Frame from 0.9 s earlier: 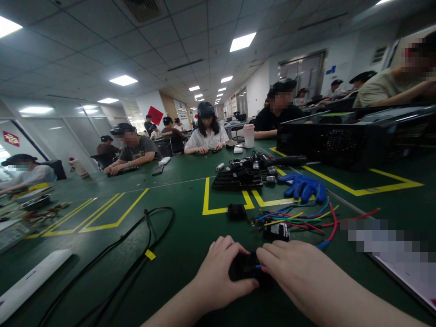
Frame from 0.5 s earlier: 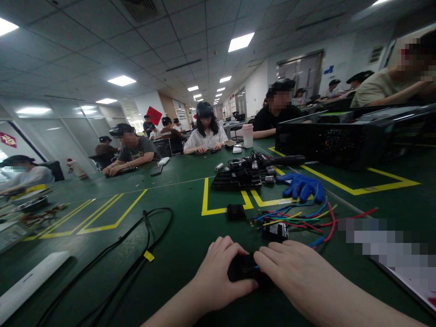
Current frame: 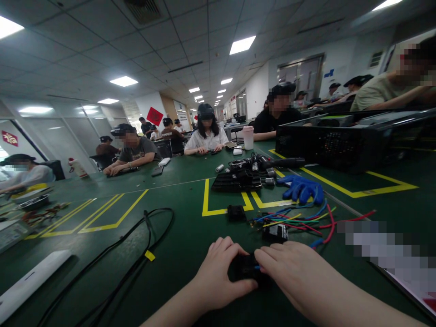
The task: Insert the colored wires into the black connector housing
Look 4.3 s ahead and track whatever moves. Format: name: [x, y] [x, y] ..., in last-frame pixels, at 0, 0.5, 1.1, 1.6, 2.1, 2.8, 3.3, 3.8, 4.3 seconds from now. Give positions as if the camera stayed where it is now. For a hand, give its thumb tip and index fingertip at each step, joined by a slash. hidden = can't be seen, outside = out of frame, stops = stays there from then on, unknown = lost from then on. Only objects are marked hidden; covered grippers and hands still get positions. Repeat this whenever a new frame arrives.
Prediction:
blue wire: [258, 267] [258, 268] [258, 267] [257, 266] [261, 267] [261, 267] [259, 265] [262, 267] [282, 211]
right hand: [270, 271]/[261, 270] [269, 270]/[262, 270] [271, 264]/[264, 269] [270, 264]/[265, 271] [272, 263]/[266, 269] [273, 264]/[266, 266] [268, 260]/[266, 268] [273, 263]/[268, 269] [290, 204]/[293, 212]

